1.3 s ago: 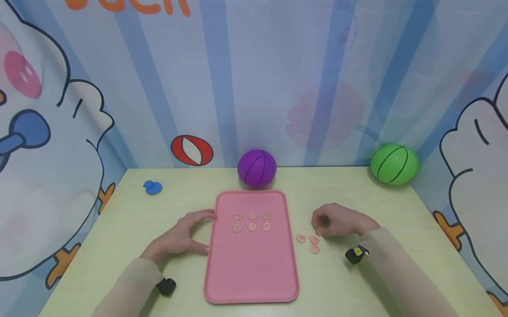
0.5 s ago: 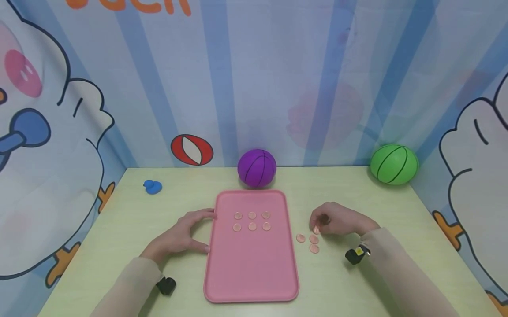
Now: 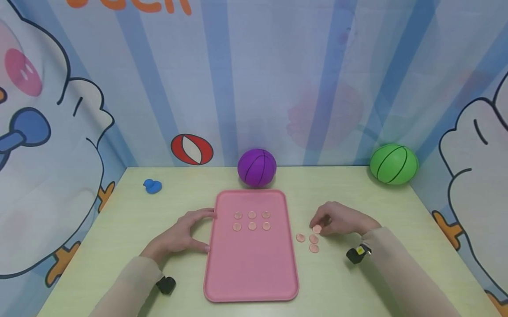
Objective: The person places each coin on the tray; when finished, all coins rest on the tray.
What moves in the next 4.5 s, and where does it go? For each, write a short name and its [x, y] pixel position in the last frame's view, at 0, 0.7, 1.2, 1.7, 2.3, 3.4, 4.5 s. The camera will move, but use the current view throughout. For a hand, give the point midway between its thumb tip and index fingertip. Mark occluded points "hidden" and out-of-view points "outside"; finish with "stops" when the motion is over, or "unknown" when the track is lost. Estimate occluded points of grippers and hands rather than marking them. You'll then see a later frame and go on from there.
small copper coin: [317, 229] [315, 229] [313, 227] [299, 220] [270, 223] [243, 237] [237, 239]
right hand: [311, 224] [309, 224] [307, 221] [294, 215] [266, 218] [242, 232] [238, 233]

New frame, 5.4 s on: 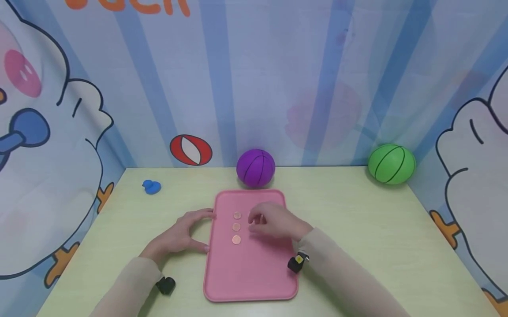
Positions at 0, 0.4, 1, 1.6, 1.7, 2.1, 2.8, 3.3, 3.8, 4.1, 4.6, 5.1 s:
right hand: [249, 221] [276, 214] [305, 222] [307, 231] [308, 231] [307, 230] [307, 231] [308, 230] [307, 229] [309, 230] [307, 228] [305, 225]

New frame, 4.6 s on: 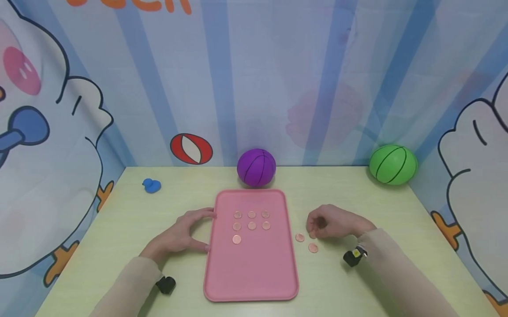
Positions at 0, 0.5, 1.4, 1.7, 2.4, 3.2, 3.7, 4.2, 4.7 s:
small copper coin: [313, 234] [313, 231] [311, 229] [302, 224] [276, 226] [258, 236] [254, 239] stops
right hand: [308, 228] [305, 225] [305, 224] [297, 220] [272, 222] [256, 231] [254, 233] stops

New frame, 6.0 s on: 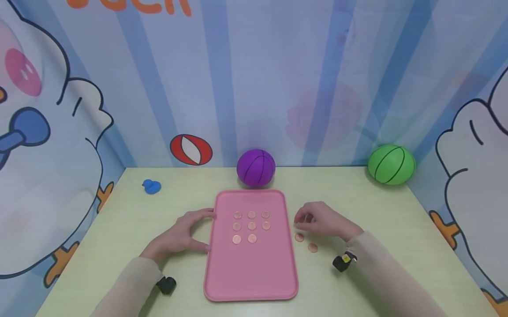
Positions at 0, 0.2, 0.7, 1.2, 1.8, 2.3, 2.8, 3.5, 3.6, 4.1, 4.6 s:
right hand: [292, 220] [295, 224] [294, 229] [293, 230] [294, 230] [295, 230] [295, 230] [298, 230] [297, 230] [295, 228] [294, 225]

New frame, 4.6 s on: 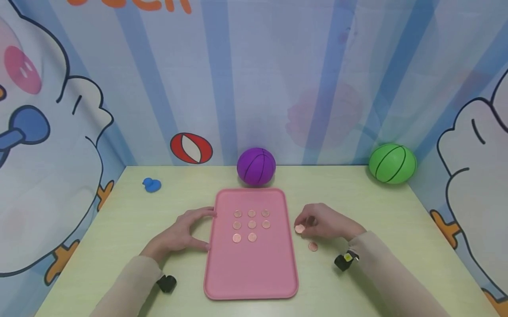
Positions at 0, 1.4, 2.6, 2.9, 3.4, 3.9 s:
small copper coin: [299, 229] [269, 235] stops
right hand: [295, 224] [266, 231] [266, 231] [266, 231] [270, 226] [293, 228]

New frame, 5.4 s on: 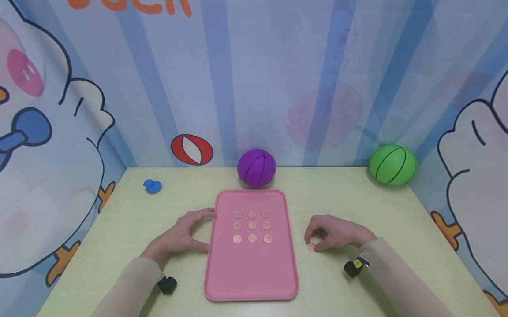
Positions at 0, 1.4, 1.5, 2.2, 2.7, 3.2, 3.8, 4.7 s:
small copper coin: [311, 247] [309, 248] [309, 247] [306, 245] [306, 245] [308, 243] [308, 243] [274, 231]
right hand: [306, 240] [305, 241] [305, 241] [300, 239] [300, 239] [304, 238] [303, 237] [271, 228]

